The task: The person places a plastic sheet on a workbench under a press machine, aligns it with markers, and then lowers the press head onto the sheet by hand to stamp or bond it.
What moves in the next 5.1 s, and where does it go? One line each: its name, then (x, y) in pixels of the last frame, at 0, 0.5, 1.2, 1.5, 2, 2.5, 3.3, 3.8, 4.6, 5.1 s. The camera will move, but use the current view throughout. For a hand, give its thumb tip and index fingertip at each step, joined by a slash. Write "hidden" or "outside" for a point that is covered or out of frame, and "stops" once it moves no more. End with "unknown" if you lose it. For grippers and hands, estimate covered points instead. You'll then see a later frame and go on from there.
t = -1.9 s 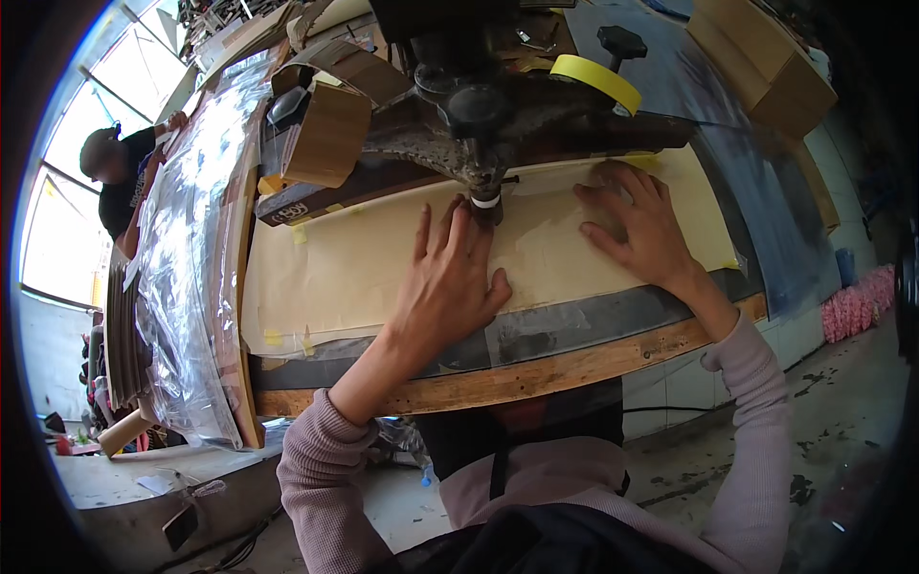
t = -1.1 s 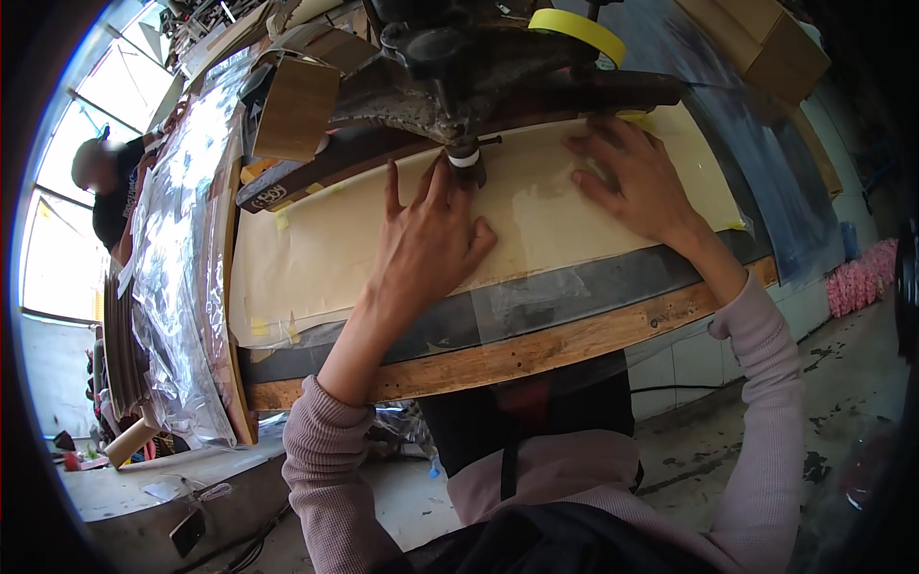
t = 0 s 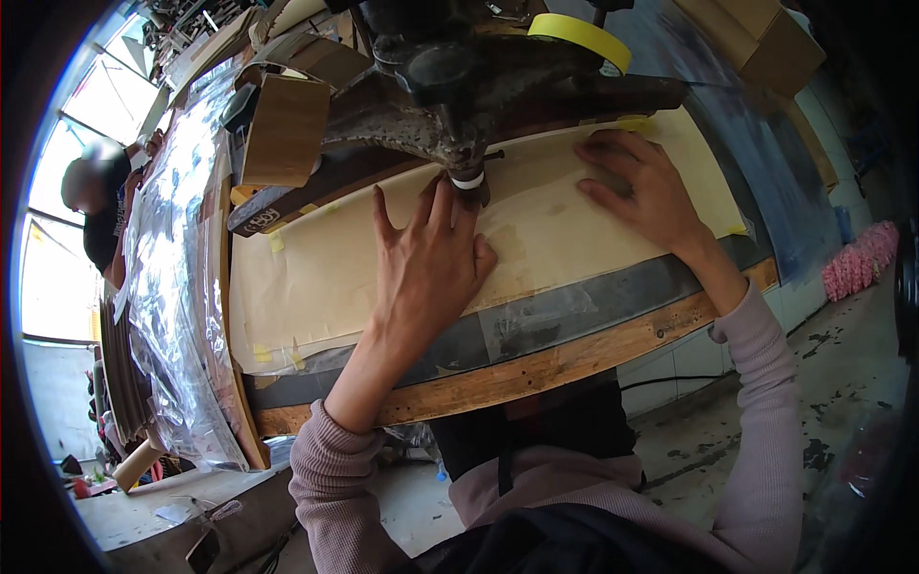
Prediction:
left hand: (472, 236)/(464, 192) (474, 234)/(470, 193) (465, 229)/(463, 201) (471, 227)/(461, 199) (518, 261)/(500, 189) (517, 264)/(499, 187) (513, 269)/(495, 189) (509, 271)/(494, 188) stops
right hand: (585, 188)/(583, 151) (586, 183)/(592, 155) (585, 176)/(591, 149) (589, 173)/(590, 143) (587, 167)/(590, 142) (593, 183)/(592, 152) (605, 183)/(607, 160) stops

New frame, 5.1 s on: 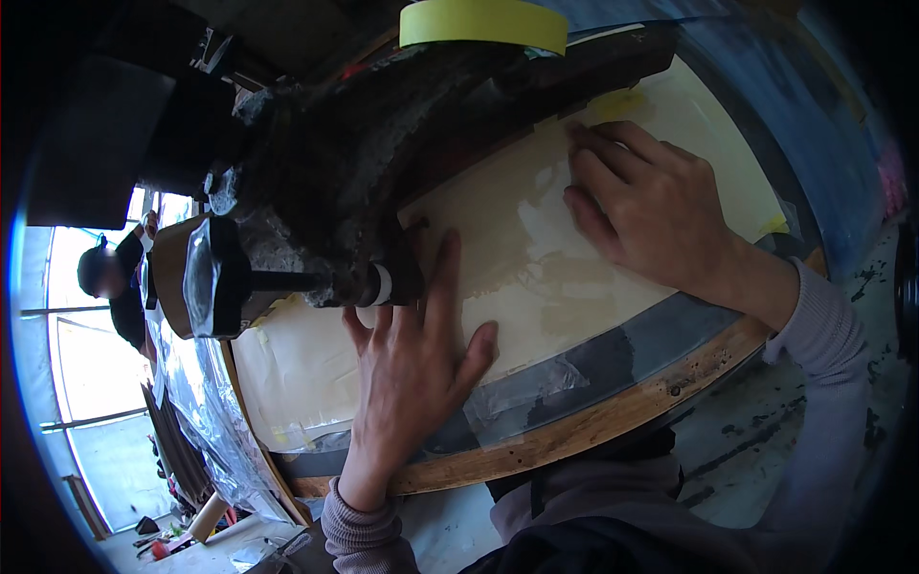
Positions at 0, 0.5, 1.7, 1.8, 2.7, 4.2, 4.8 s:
clear plastic sheet: (528, 309) (527, 306) (529, 304) (529, 304) (528, 304) (501, 369) (501, 370)
left hand: (484, 328)/(445, 240) (483, 325)/(444, 237) (478, 323)/(443, 234) (478, 323)/(443, 234) (476, 323)/(443, 231) (440, 451)/(430, 409) (442, 455)/(427, 410)
right hand: (586, 190)/(586, 161) (585, 189)/(584, 160) (585, 186)/(590, 159) (583, 187)/(588, 160) (583, 185)/(592, 163) (611, 369)/(613, 302) (615, 368)/(612, 306)

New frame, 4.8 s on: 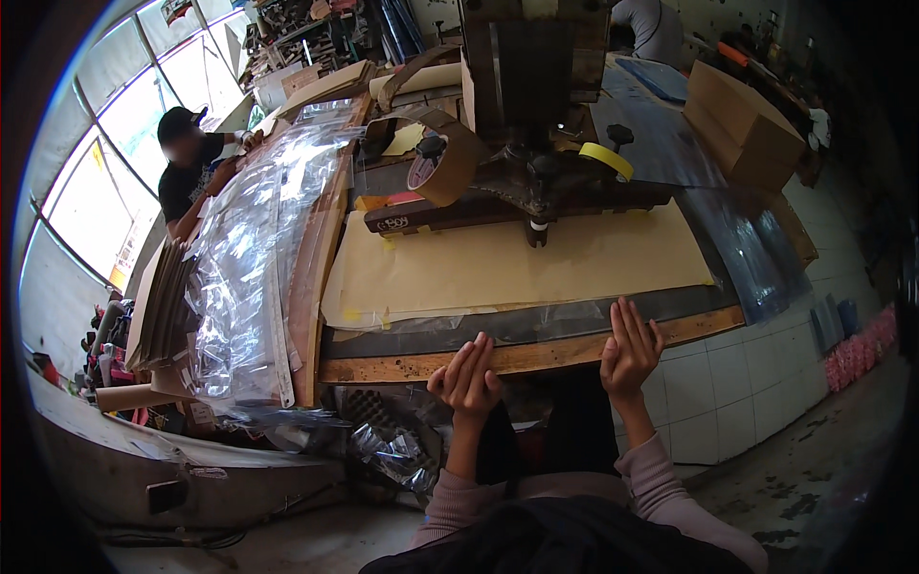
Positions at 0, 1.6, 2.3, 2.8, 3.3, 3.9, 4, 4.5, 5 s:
clear plastic sheet: (550, 317) (549, 319) (548, 318) (548, 317) (550, 319) (560, 327) (561, 329) (582, 379) (572, 324)
left hand: (488, 367)/(483, 341) (487, 373)/(481, 343) (484, 373)/(479, 344) (487, 369)/(481, 338) (490, 371)/(483, 337) (491, 368)/(486, 335) (492, 369)/(487, 334) (507, 316)/(489, 294) (523, 300)/(509, 265)

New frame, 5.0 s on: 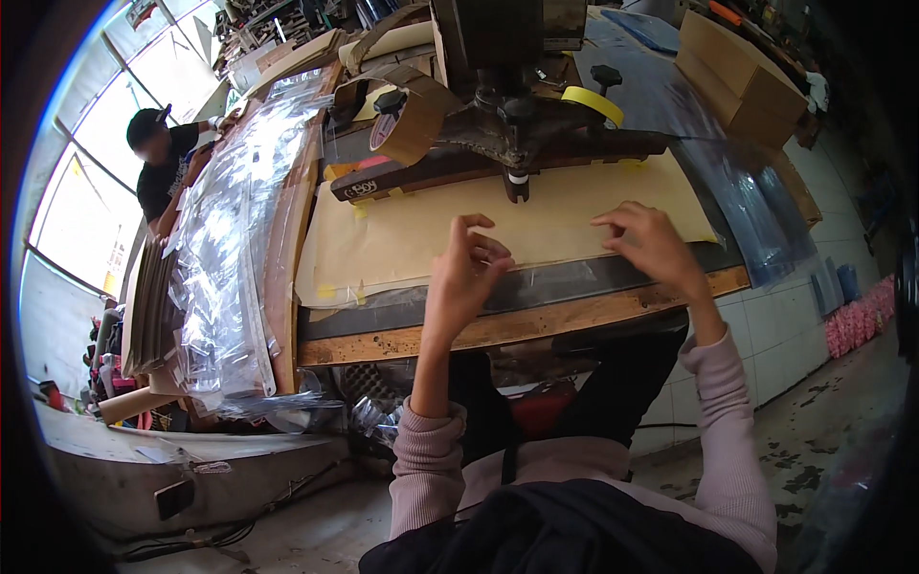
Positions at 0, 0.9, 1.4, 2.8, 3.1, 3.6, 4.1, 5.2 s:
clear plastic sheet: (563, 287) (560, 231) (554, 212) (759, 205) hidden hidden hidden hidden
clear plastic sheet: hidden hidden hidden (656, 85) (656, 85) (637, 87) (642, 91) (655, 90)
left hand: (507, 263)/(489, 226) (456, 205)/(425, 159) (388, 225)/(372, 191) (363, 298)/(358, 295) (367, 297)/(362, 293) (365, 300)/(362, 296) (361, 301)/(358, 296) (376, 291)/(373, 288)
right hand: (604, 246)/(596, 221) (657, 199)/(639, 166) (663, 185)/(650, 168) (803, 196)/(813, 196) (707, 122)/(721, 132) (711, 126)/(718, 129) (706, 126)/(711, 123) (700, 86)/(701, 85)

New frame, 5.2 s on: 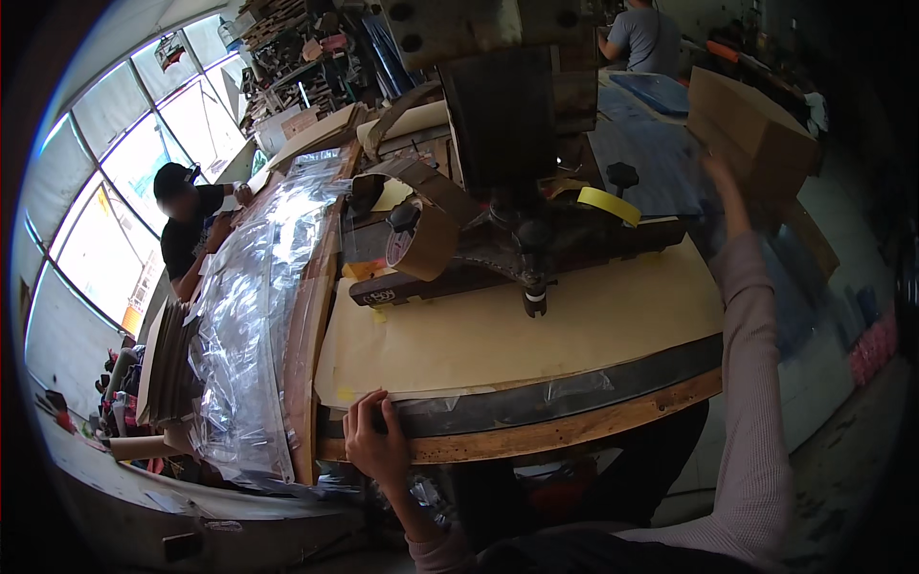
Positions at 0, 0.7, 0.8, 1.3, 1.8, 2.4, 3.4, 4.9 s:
clear plastic sheet: (653, 169) (619, 430) (628, 457) (646, 442) (567, 313) (507, 109) (517, 112) (528, 65)
left hand: (385, 401)/(381, 397) (472, 432)/(468, 416) (524, 422)/(511, 397) (585, 373)/(567, 340) (366, 306)/(387, 300) (324, 200)/(338, 208) (322, 131)/(339, 137) (610, 212)/(581, 171)
right hand: (695, 152)/(696, 150) (751, 418)/(757, 401) (740, 433)/(738, 417) (729, 352)/(723, 366) (775, 232)/(756, 217) (693, 93)/(690, 101) (698, 56)/(691, 61) (639, 79)/(604, 46)

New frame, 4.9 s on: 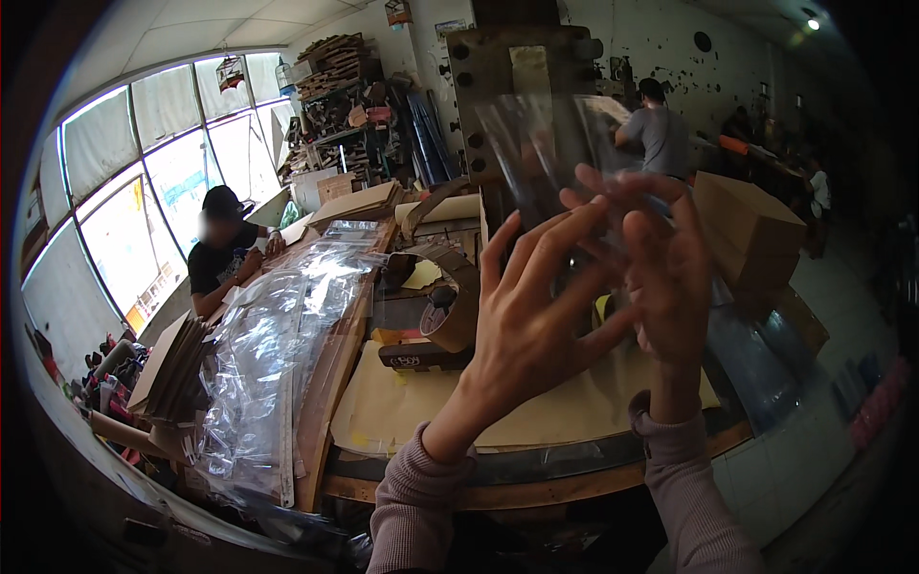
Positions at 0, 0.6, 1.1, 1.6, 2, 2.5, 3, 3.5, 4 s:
clear plastic sheet: (567, 194) (553, 257) (558, 285) (556, 286) (555, 286) (550, 298) (534, 300) (540, 294) (553, 294)
left hand: (615, 301)/(596, 271) (600, 295)/(536, 208) (499, 240)/(484, 193) (490, 230)/(481, 186) (483, 219)/(482, 191) (435, 213)/(482, 212) (394, 207)/(436, 201) (412, 202)/(447, 198) (428, 211)/(453, 207)
right hand: (637, 209)/(620, 180) (643, 244)/(612, 203) (666, 216)/(628, 208) (655, 216)/(624, 202) (655, 219)/(629, 208) (640, 217)/(616, 211) (615, 229)/(592, 227) (618, 233)/(595, 231) (664, 204)/(617, 216)

